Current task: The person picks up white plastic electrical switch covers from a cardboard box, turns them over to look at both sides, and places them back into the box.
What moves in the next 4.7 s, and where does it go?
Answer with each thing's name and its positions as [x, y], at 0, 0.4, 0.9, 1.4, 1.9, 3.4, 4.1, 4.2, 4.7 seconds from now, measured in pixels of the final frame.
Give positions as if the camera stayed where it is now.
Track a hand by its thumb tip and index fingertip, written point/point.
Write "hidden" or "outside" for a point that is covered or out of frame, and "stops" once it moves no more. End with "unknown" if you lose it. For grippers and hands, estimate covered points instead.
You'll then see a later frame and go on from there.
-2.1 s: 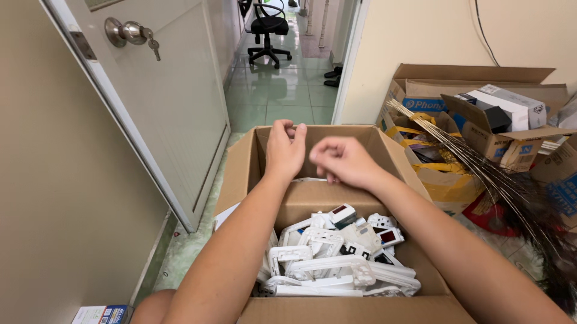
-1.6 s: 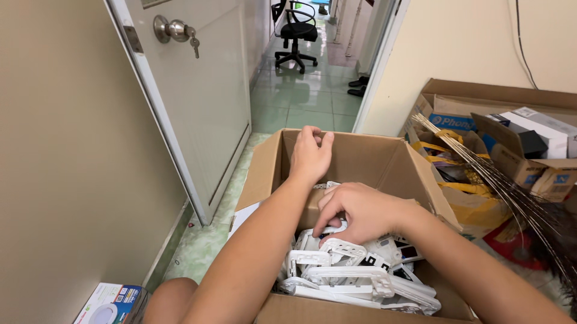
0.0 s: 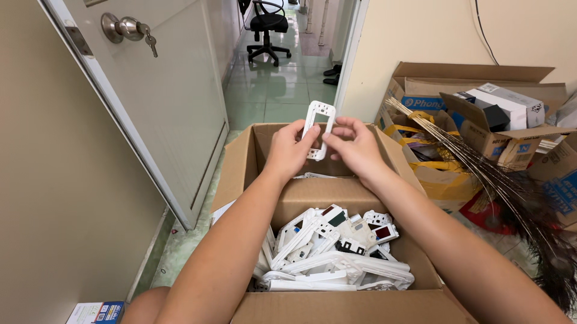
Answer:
white plastic switch mounting frame: [317, 131] [323, 138] [324, 130] [323, 128] [324, 125] [324, 126] [332, 133] [334, 135] [322, 126]
left hand: [319, 132]/[321, 136] [340, 158]/[330, 135] [317, 133]/[317, 126] [312, 135]/[316, 125] [305, 130]/[314, 123] [307, 122]/[314, 123] [335, 144]/[331, 132] [338, 146]/[335, 134] [311, 134]/[315, 132]
right hand: [323, 136]/[336, 124] [332, 133]/[326, 126] [337, 127]/[330, 119] [333, 130]/[333, 118] [330, 128]/[332, 119] [343, 129]/[332, 123] [328, 141]/[330, 131] [326, 145]/[327, 133] [334, 135]/[338, 122]

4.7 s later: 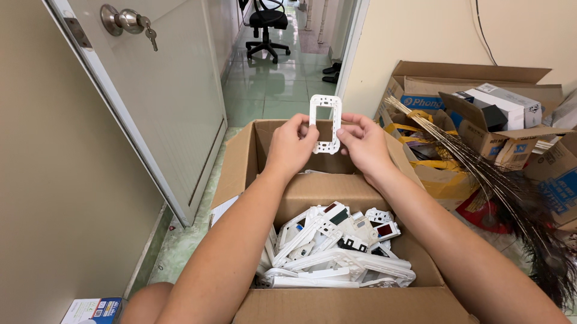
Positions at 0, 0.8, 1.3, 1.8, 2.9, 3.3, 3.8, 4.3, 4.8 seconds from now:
left hand: [315, 132]/[318, 130] [322, 135]/[333, 128] [317, 122]/[317, 122] [311, 128]/[319, 120] [313, 128]/[317, 123] [313, 128]/[312, 115] [306, 114]/[317, 123] [313, 123]/[316, 120] [339, 137]/[331, 127]
right hand: [336, 133]/[341, 120] [316, 143]/[325, 123] [339, 126]/[338, 119] [347, 123]/[338, 118] [336, 129]/[339, 121] [341, 129]/[346, 120] [338, 128]/[335, 120] [344, 128]/[335, 121] [329, 138]/[335, 131]

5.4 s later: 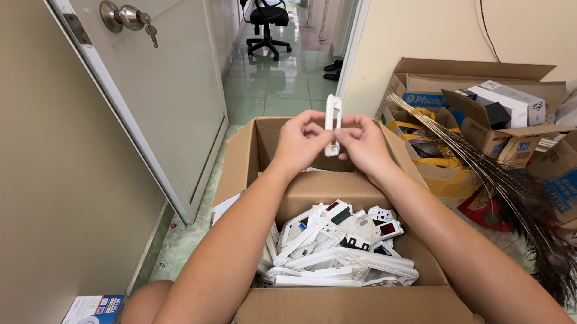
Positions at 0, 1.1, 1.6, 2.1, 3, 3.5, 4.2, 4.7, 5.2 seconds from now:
left hand: [334, 138]/[332, 124] [321, 127]/[319, 121] [315, 130]/[324, 125] [321, 130]/[320, 115] [317, 126]/[316, 120] [306, 107]/[319, 126] [330, 127]/[319, 111] [345, 141]/[336, 123] [315, 130]/[316, 117]
right hand: [335, 134]/[342, 126] [329, 128]/[332, 121] [353, 120]/[345, 118] [338, 127]/[341, 116] [345, 125]/[345, 119] [345, 122]/[343, 118] [337, 130]/[341, 125] [334, 140]/[335, 130] [335, 130]/[339, 117]

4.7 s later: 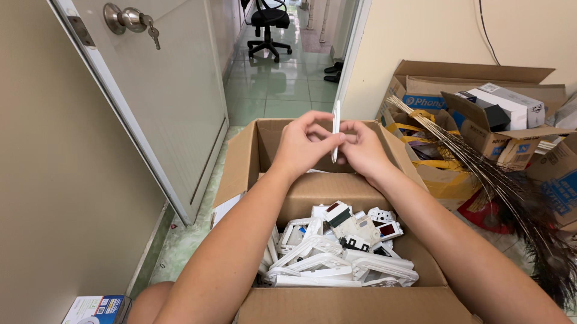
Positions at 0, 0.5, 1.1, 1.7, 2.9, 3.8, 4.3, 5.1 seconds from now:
white plastic switch mounting frame: [336, 131] [326, 123] [327, 130] [310, 159] hidden hidden hidden hidden
white rectangular switch cover plate: hidden hidden hidden hidden hidden [341, 128] [320, 128] [308, 117]
left hand: [346, 142]/[337, 124] [316, 131]/[317, 118] [320, 130]/[322, 130] [296, 109]/[300, 126] [293, 115]/[298, 130] [308, 115]/[312, 131] [317, 121]/[321, 130] [302, 112]/[309, 121]
right hand: [334, 141]/[335, 131] [336, 132]/[340, 118] [338, 129]/[349, 114] [321, 147]/[316, 138] [268, 246]/[282, 243] [368, 120]/[360, 118] [347, 147]/[331, 142] [318, 167]/[316, 181]

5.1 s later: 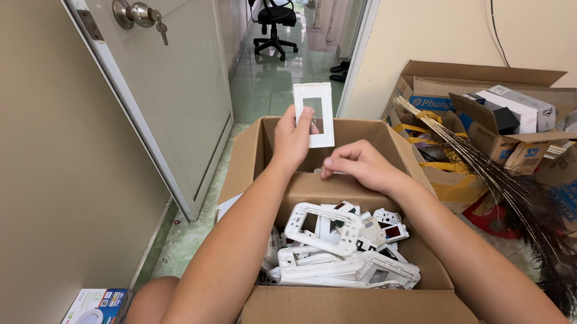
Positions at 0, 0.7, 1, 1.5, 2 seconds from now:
white rectangular switch cover plate: [314, 115] [342, 128] [340, 122] [340, 128] [340, 119]
left hand: [307, 109]/[314, 119] [333, 139]/[331, 131] [333, 136]/[331, 127] [322, 134]/[329, 123] [329, 129]/[325, 117]
right hand: [323, 165]/[320, 179] [348, 125]/[346, 119] [350, 127]/[347, 117] [345, 135]/[347, 121] [351, 125]/[358, 116]

